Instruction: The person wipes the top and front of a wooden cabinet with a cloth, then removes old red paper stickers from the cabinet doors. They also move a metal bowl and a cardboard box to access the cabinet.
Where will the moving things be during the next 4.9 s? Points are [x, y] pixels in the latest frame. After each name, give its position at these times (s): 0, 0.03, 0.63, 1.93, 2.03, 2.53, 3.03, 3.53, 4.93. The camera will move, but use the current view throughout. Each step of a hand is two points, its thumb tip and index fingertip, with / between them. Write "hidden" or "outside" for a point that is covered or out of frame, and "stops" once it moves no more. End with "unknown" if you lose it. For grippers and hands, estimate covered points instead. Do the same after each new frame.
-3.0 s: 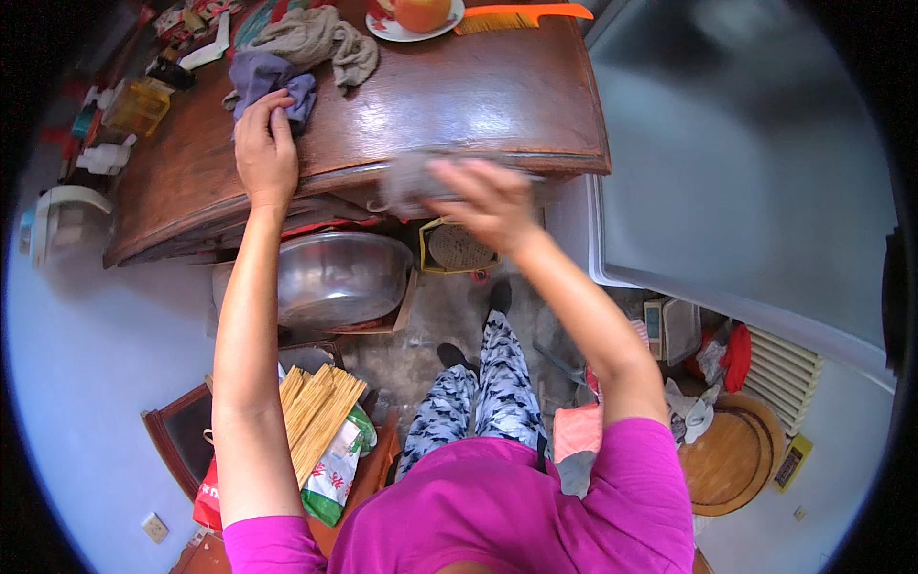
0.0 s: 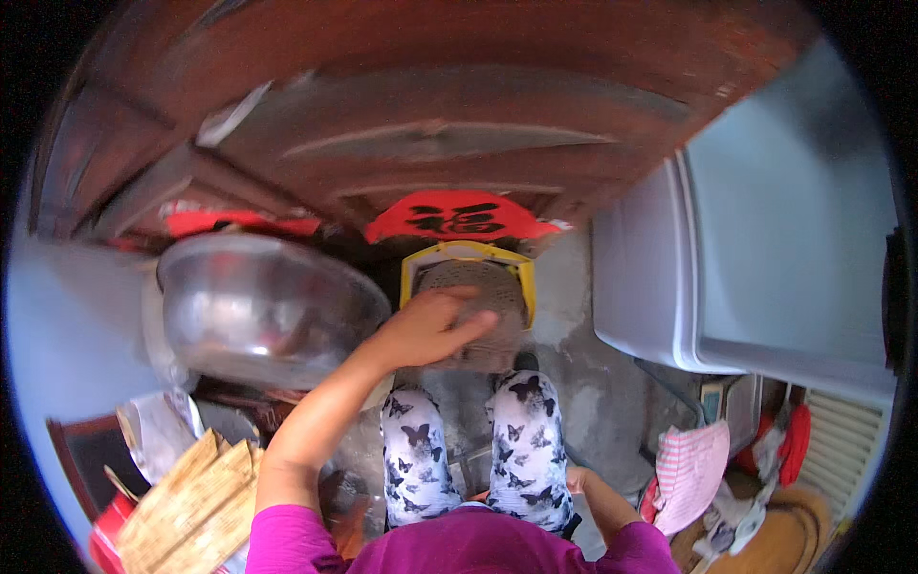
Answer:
grey cleaning cloth: [480, 327] [486, 321] [547, 310] [609, 13] outside outside outside [389, 115] [407, 315]
left hand: [484, 326]/[470, 303] [493, 326]/[477, 302] [525, 335]/[500, 300] [401, 318]/[414, 311] [401, 314]/[414, 307] [407, 313]/[419, 307] [430, 309]/[441, 297] [458, 314]/[467, 299] [366, 292]/[391, 277]
right hand: [537, 456]/[525, 463] [543, 449]/[532, 457] [551, 299]/[571, 256] [646, 4]/outside outside outside [691, 29]/outside [451, 112]/[376, 102] [537, 322]/[554, 313]

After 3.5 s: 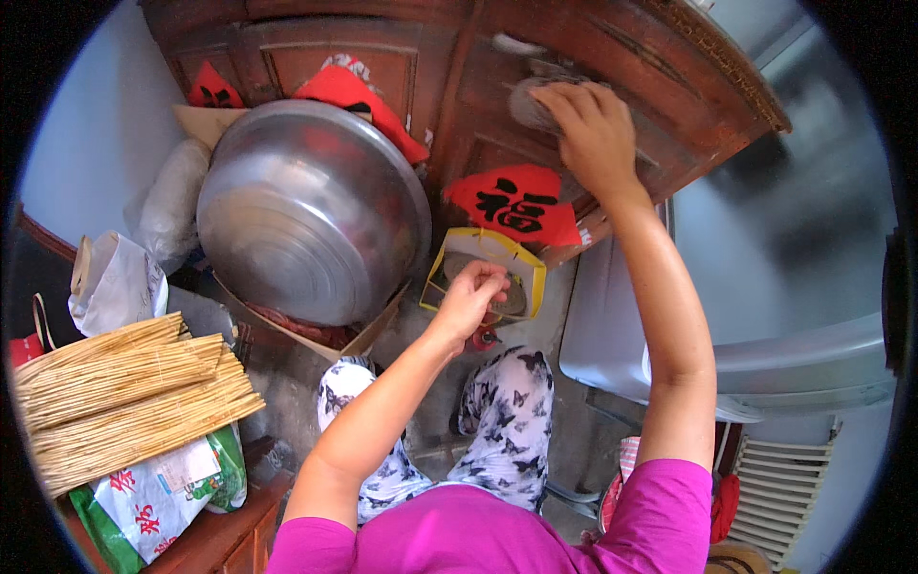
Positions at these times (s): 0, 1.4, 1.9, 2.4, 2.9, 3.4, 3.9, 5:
grey cleaning cloth: [536, 103] [453, 265] [466, 278] [461, 277] [454, 274] [450, 272] [457, 312] [542, 313]
yellow gift bag with steamer plate: [502, 277] [502, 277] [502, 277] [502, 277] [502, 277] [499, 282] [518, 301] [597, 321]
small red bottle: [483, 340] [483, 340] [493, 343] [556, 380] [561, 386] [572, 386] [584, 386] [584, 386]
left hand: [500, 275]/[501, 271] [433, 228]/[449, 228] [451, 229]/[464, 242] [444, 232]/[454, 240] [436, 229]/[449, 235] [436, 231]/[448, 233] [469, 262]/[464, 275] [548, 275]/[554, 275]
right hand: [571, 122]/[540, 91] [519, 335]/[533, 333] [498, 352]/[503, 341] [561, 384]/[567, 385] [564, 362]/[576, 365] [534, 312]/[526, 307] [529, 358]/[524, 348] [550, 376]/[551, 368]

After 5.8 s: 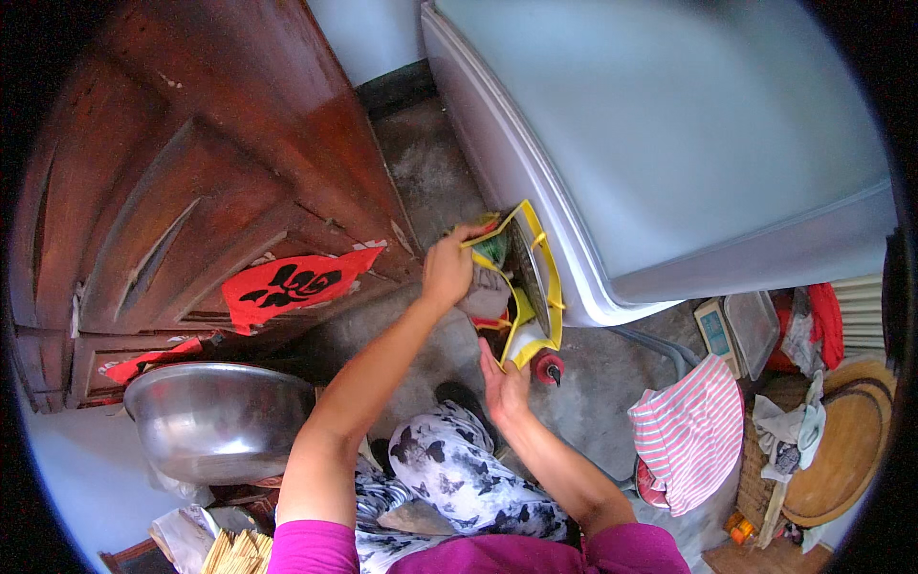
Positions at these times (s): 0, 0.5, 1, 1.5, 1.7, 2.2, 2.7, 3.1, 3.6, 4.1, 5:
grey cleaning cloth: [485, 293] [462, 207] [395, 359] [333, 412] [333, 416] [349, 433] [319, 478] [320, 548] [342, 560] [366, 555] [379, 455]
yellow gift bag with steamer plate: [516, 283] [456, 182] [421, 258] stops
small red bottle: [546, 369] [546, 369] [546, 361] [546, 355] [530, 333] [525, 254] [466, 286] stops
large steel bowl: [219, 420] [219, 420] [219, 420] [219, 420] [219, 420] [219, 420] [219, 420] [208, 422] [177, 485] [140, 514] outside
open cardboard box with papers: [338, 431] [338, 431] [338, 431] [338, 431] [338, 431] [338, 431] [338, 431] [338, 431] [338, 431] [338, 431] [290, 417]
left hand: [463, 245]/[479, 227] [427, 182]/[421, 161] [368, 318]/[379, 305] [291, 389]/[302, 372] [291, 394]/[303, 377] [310, 406]/[319, 390] [267, 452]/[270, 429] [279, 532]/[278, 515] [305, 550]/[304, 522] [317, 552]/[307, 502] [331, 432]/[341, 426]
right hand: [503, 355]/[517, 333] [468, 262]/[474, 249] [493, 297]/[490, 291] [554, 363]/[555, 355] [542, 330]/[542, 324] [529, 252]/[531, 241] [326, 311]/[324, 282] [224, 310]/[243, 305] [169, 351]/[195, 324] unknown

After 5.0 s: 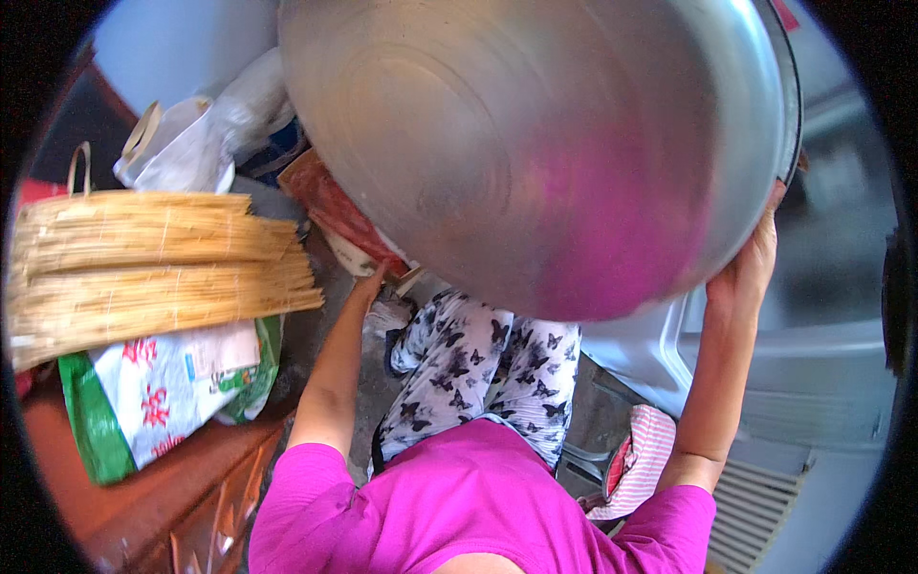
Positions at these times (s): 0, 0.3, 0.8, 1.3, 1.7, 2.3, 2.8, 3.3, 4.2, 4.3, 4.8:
grey cleaning cloth: [387, 316] [376, 317] [345, 303] [318, 297] [291, 298] [300, 290] [305, 289] [298, 292] [332, 298] [335, 300] [346, 317]
large steel bowl: [538, 143] [657, 167] [781, 377] [750, 490] [726, 438] [704, 438] [690, 437] [679, 433] [684, 443] stops
open cardboard box with papers: [344, 218] [342, 231] [323, 239] [311, 245] [309, 251] [312, 244] [311, 243] [304, 244] [335, 235] stops
left hand: [386, 259]/[373, 268] [357, 262]/[359, 263] [339, 273]/[348, 291] [318, 262]/[323, 284] [293, 262]/[300, 284] [315, 245]/[314, 266] [316, 241]/[313, 262] [309, 243]/[307, 264] [318, 244]/[315, 265] [324, 248]/[314, 274] [331, 277]/[310, 283]
right hand: [774, 183]/[737, 159] [839, 233]/[801, 213] unknown

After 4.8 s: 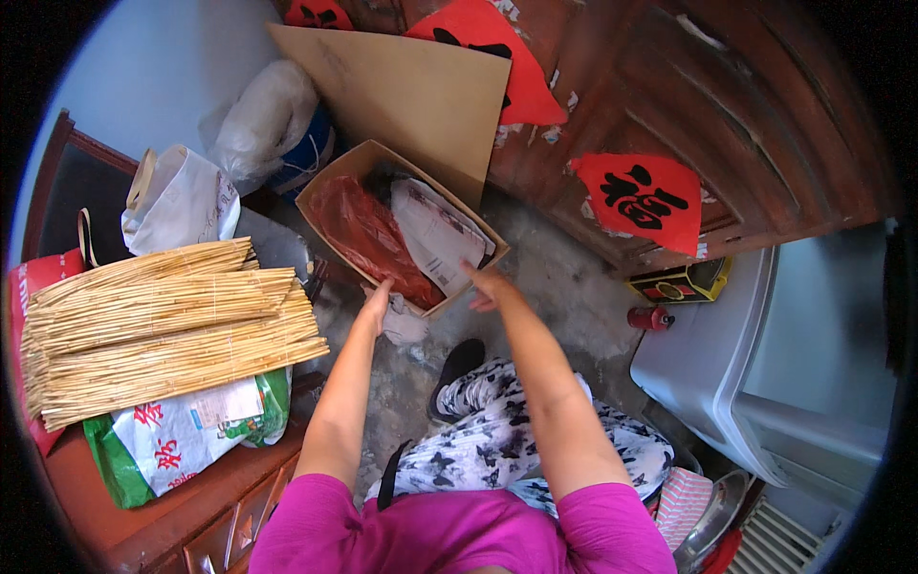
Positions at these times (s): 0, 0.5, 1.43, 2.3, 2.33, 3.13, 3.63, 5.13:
grey cleaning cloth: [404, 323] [433, 341] [402, 482] outside outside [642, 408] [615, 402] [546, 284]
open cardboard box with papers: [403, 227] [431, 236] [593, 358] outside outside outside [524, 558] hidden
red paper sticker with black character: [641, 199] [641, 199] [641, 199] [641, 199] [641, 199] [641, 199] [641, 199] [669, 222]
left hand: [394, 280]/[374, 277] [419, 300]/[427, 297] [365, 400]/[480, 390] unknown
right hand: [465, 264]/[480, 273] [505, 274]/[504, 273] outside/[706, 551] unknown

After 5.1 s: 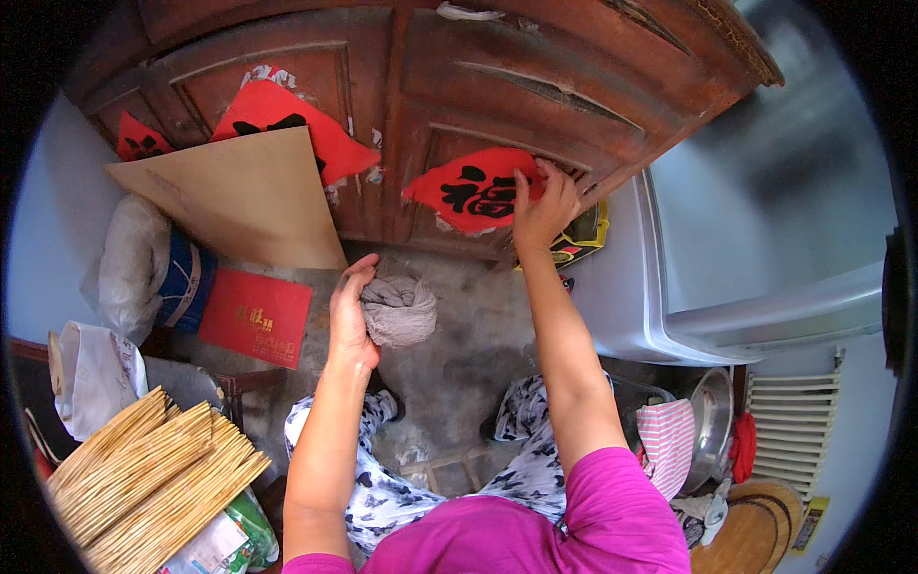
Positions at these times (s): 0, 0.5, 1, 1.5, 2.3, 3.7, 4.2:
grey cleaning cloth: [397, 310] [406, 307] [410, 303] [414, 305] [413, 305] [419, 308] [421, 306]
left hand: [369, 270]/[378, 257] [376, 268]/[386, 256] [380, 267]/[392, 255] [384, 268]/[396, 254] stops
right hand: [527, 173]/[540, 169] [481, 219]/[485, 214] [542, 198]/[559, 187] [539, 202]/[550, 199] [501, 226]/[504, 222] [450, 305]/[452, 296] [529, 233]/[530, 232]

